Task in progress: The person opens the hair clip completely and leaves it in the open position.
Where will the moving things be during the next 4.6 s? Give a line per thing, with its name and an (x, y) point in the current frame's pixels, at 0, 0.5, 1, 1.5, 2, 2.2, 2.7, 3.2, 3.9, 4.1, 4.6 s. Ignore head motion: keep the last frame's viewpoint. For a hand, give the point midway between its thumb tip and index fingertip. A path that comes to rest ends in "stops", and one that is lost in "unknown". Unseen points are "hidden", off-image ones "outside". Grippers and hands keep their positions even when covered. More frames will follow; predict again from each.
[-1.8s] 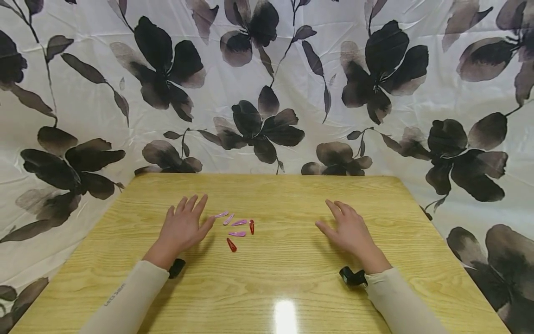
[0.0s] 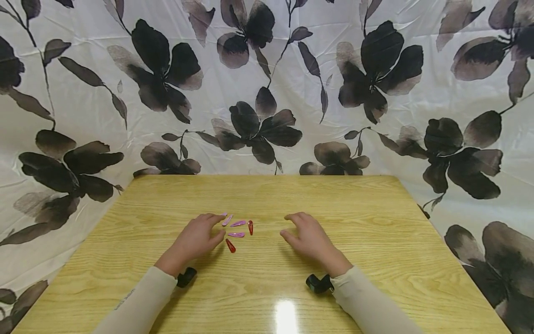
left hand: (219, 223) (219, 225) (220, 225) (219, 229) (219, 232) (219, 234) (219, 238) stops
right hand: (275, 224) (265, 228) (255, 232) (248, 235) (241, 238) (238, 240) (234, 243) (230, 247) stops

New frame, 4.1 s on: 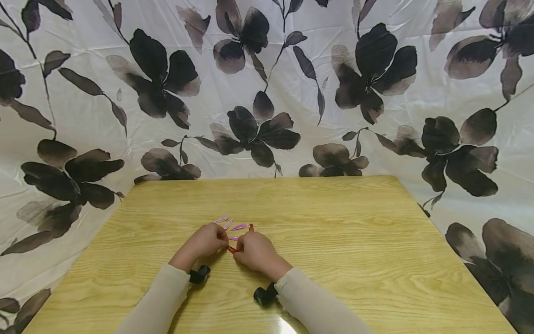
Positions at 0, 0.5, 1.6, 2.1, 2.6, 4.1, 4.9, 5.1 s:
red snap hair clip: (231, 250) (231, 250) (239, 239) (250, 232) (260, 230) (274, 224) stops
left hand: (220, 243) (218, 245) (226, 236) (237, 230) (246, 230) (260, 225) stops
right hand: (231, 253) (231, 253) (239, 240) (249, 233) (258, 231) (271, 224) stops

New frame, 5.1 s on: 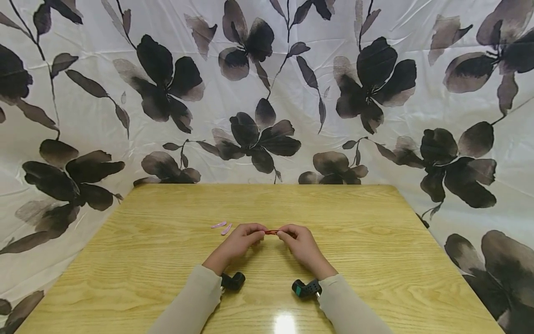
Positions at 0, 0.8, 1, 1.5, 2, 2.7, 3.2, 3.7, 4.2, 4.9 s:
red snap hair clip: (271, 232) (271, 233) (271, 234) (273, 233) (273, 234) (274, 239) (273, 242) (273, 246) stops
left hand: (259, 231) (259, 232) (259, 232) (261, 232) (260, 232) (261, 237) (261, 242) (261, 244) stops
right hand: (269, 232) (269, 232) (269, 232) (271, 231) (271, 233) (272, 237) (270, 240) (270, 242) stops

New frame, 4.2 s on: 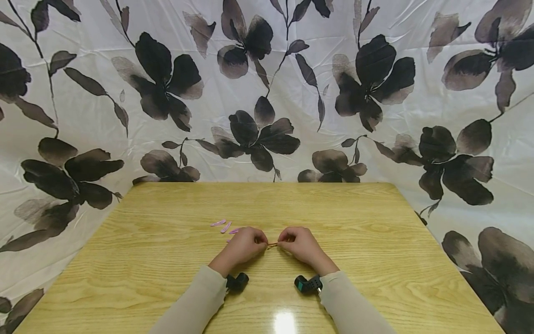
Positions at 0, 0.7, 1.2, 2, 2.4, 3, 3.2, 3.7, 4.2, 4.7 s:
left hand: (259, 244) (259, 246) (260, 246) (260, 247) (260, 246) (258, 238) (254, 233) (247, 229) (240, 230) (230, 232)
right hand: (270, 242) (271, 244) (271, 245) (271, 244) (270, 244) (268, 239) (267, 237) (260, 235) (252, 235) (247, 234)

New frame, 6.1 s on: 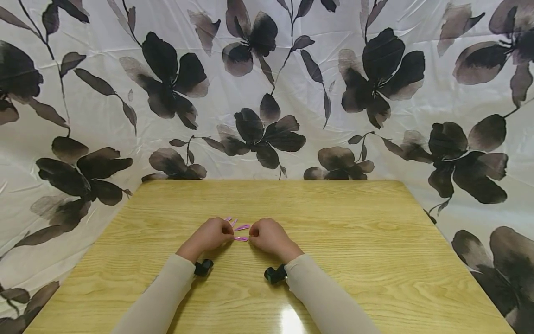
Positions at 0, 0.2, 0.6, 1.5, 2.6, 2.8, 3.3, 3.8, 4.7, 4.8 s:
pink snap hair clip: (241, 238) (241, 238) (240, 239) (242, 237) (251, 226) (255, 224) (263, 223) (270, 223) (274, 227) (273, 227)
left hand: (227, 236) (228, 237) (227, 237) (227, 238) (239, 226) (242, 224) (251, 223) (258, 224) (262, 226) (262, 226)
right hand: (243, 236) (242, 237) (239, 239) (241, 237) (250, 227) (253, 226) (261, 224) (268, 224) (272, 227) (272, 228)

